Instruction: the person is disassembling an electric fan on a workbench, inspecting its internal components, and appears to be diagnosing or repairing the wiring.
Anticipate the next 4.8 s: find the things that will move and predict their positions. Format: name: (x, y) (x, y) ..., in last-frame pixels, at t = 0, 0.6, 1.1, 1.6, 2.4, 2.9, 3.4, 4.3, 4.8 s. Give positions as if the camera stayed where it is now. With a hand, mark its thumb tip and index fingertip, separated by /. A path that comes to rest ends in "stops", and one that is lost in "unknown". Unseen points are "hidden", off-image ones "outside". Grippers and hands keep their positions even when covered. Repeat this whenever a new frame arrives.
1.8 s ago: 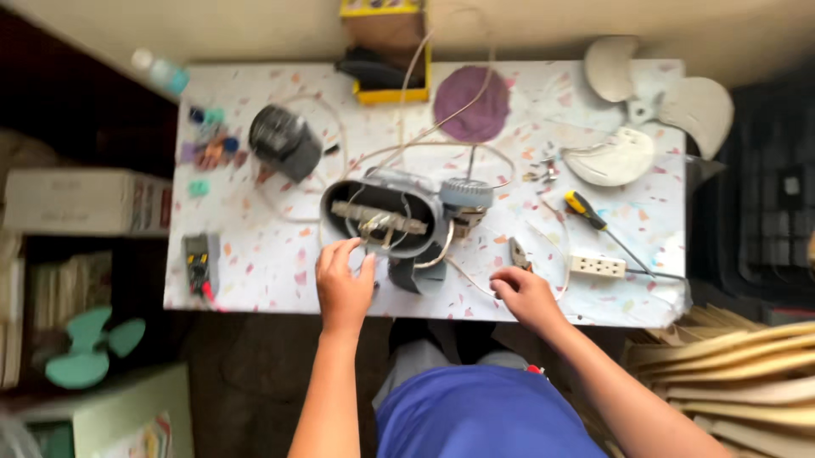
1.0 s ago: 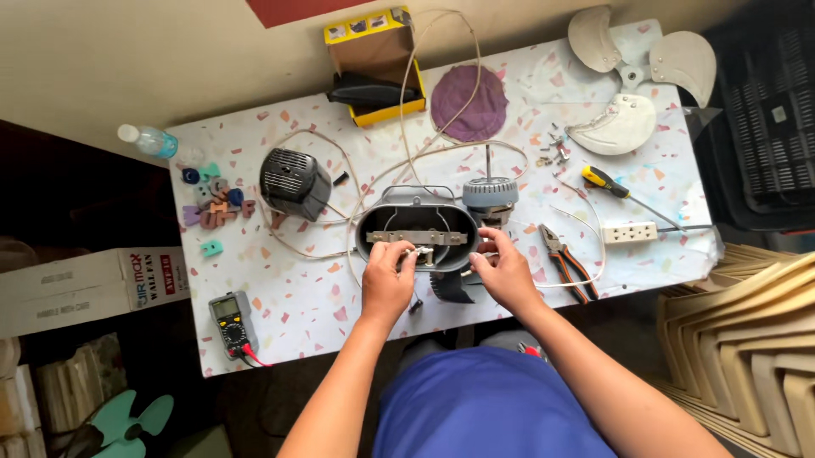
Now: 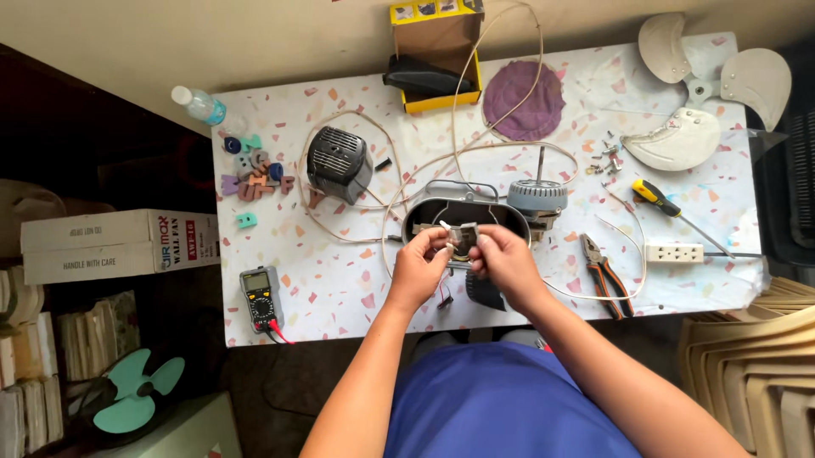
small black fan switch with wires: (461, 239) (461, 252) (458, 264) (458, 269) (443, 278) (443, 277) stops
left hand: (449, 250)/(448, 234) (446, 252)/(452, 238) (440, 271)/(440, 257) (452, 283)/(447, 268) (434, 286)/(436, 273) (439, 276)/(436, 268) (453, 281)/(437, 267) stops
right hand: (485, 240)/(474, 234) (473, 258)/(466, 261) (472, 274)/(464, 273) (465, 288)/(464, 284) (473, 287)/(468, 286) (465, 294)/(465, 296) (477, 291)/(472, 283) (479, 277)/(472, 258) (472, 289)/(464, 274)

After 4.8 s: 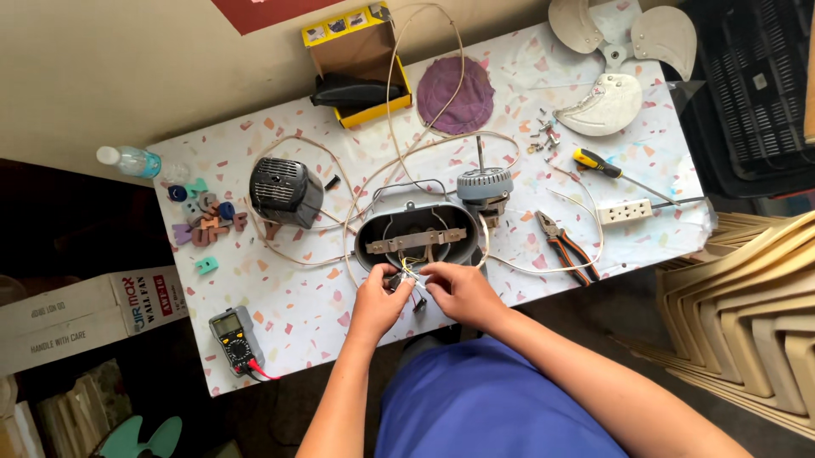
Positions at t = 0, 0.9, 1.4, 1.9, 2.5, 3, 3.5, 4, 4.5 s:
small black fan switch with wires: (399, 279) (420, 271) stops
left hand: (410, 283)/(400, 275) (411, 292)/(395, 276) (378, 363)/(372, 358) (415, 424)/(410, 423) (418, 411)/(413, 410) (422, 416)/(418, 414) (427, 425)/(423, 423) stops
right hand: (432, 289)/(421, 275) (458, 261)/(455, 262) (483, 144)/(481, 137) (467, 139)/(474, 137) (475, 142)/(469, 138) (472, 147)/(467, 145) (470, 143)/(478, 145) (479, 143)/(470, 142) (473, 147)/(471, 145)

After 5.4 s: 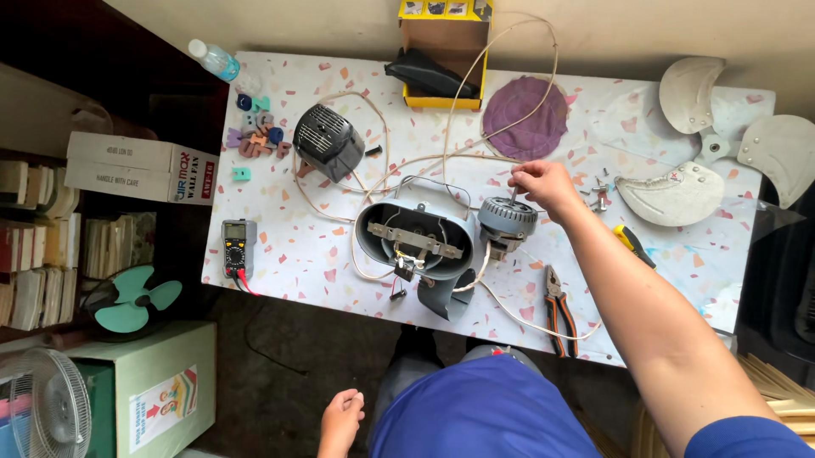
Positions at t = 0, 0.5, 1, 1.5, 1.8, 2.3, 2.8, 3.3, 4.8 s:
small black fan switch with wires: (405, 268) (405, 268) (405, 268) (405, 268) (405, 268) (405, 268) (405, 268) (405, 268) (380, 257)
left hand: (359, 397)/(358, 393) (359, 400)/(359, 396) (358, 400)/(358, 396) (357, 404)/(357, 399) (356, 399)/(356, 395) (355, 394)/(355, 390) (356, 396)/(355, 392) (360, 347)/(361, 340) (380, 265)/(385, 253)
right hand: (516, 175)/(513, 174) (519, 172)/(514, 173) (515, 174)/(513, 172) (516, 175)/(516, 175) (518, 172)/(521, 178) (516, 173)/(522, 177) (514, 171)/(519, 175) (518, 173)/(519, 178) (475, 264)/(468, 257)

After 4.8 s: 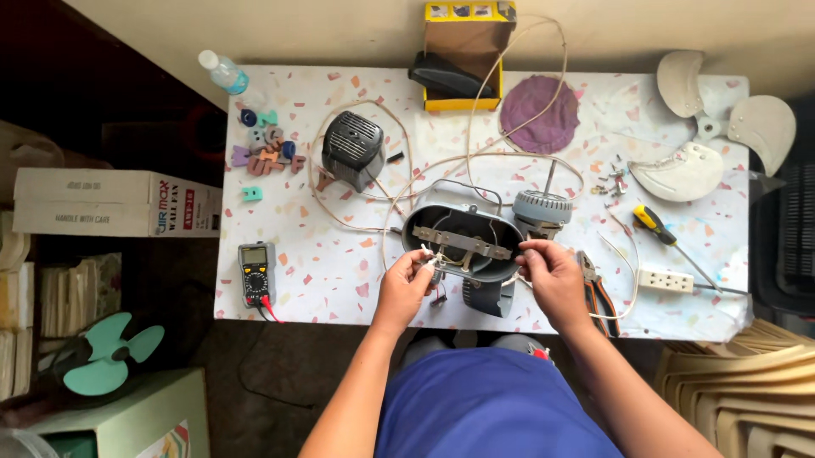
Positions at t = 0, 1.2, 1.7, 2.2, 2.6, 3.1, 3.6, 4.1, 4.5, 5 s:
white cord with split ends: (605, 317) (605, 317) (605, 317) (605, 317) (605, 317) (600, 316) (608, 321) (589, 291) (598, 290) (557, 274)
left hand: (429, 268)/(430, 257) (420, 256)/(425, 246) (423, 268)/(415, 249) (419, 282)/(409, 260) (386, 290)/(388, 304) (447, 362)/(441, 373) (528, 350)/(523, 356) (601, 263)/(599, 256) (598, 237)/(601, 232) (596, 214)/(594, 216)
right hand: (530, 255)/(522, 248) (505, 320)/(500, 314) (517, 321)/(511, 313) (514, 321)/(509, 312) (562, 314)/(555, 310) (634, 254)/(644, 247) (639, 264)/(638, 253) (653, 260)/(647, 253) (702, 243)/(692, 233) (699, 232)/(690, 238)

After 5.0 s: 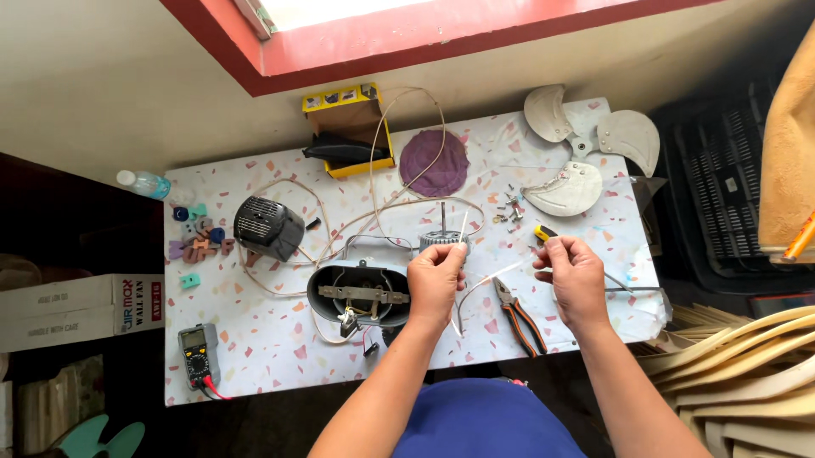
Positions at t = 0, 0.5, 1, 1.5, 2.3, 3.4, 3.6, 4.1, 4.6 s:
white cord with split ends: (460, 305) (492, 313) (496, 302) (485, 310) (483, 304) (483, 313) (475, 317) (478, 318) (472, 325)
left hand: (460, 249)/(460, 250) (486, 258)/(487, 259) (465, 255)/(465, 255) (467, 253)/(467, 256) (461, 252)/(461, 254) (463, 262)/(462, 262) stops
right hand: (555, 247)/(550, 253) (516, 253)/(522, 252) (555, 243)/(559, 240) (531, 249)/(532, 243) (532, 263)/(531, 256) (530, 256)/(529, 250) (517, 256)/(515, 251) (519, 263)/(516, 259) (510, 268)/(507, 265)

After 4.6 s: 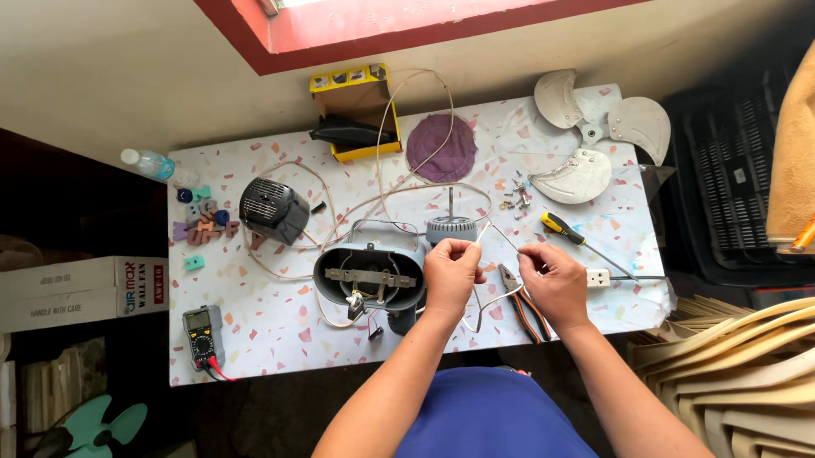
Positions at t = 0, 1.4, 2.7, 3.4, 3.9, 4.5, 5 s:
small black fan switch with wires: (355, 308) (355, 308) (355, 308) (355, 308) (355, 308) (355, 308) (342, 295)
white cord with split ends: (481, 309) (493, 318) (497, 315) (504, 311) (523, 331) (541, 301) (541, 301)
orange and black pliers: (522, 300) (522, 300) (522, 300) (522, 300) (522, 300) (522, 300) (507, 289)
left hand: (478, 249)/(477, 251) (490, 260)/(490, 261) (499, 256)/(498, 258) (499, 258)/(497, 259) (469, 329)/(467, 325) (354, 331)/(357, 341) (346, 298)/(345, 290)
right hand: (521, 253)/(519, 249) (527, 260)/(523, 257) (549, 263)/(544, 260) (558, 267)/(554, 262) (536, 254)/(537, 249) (472, 288)/(465, 283) (505, 307)/(510, 297)

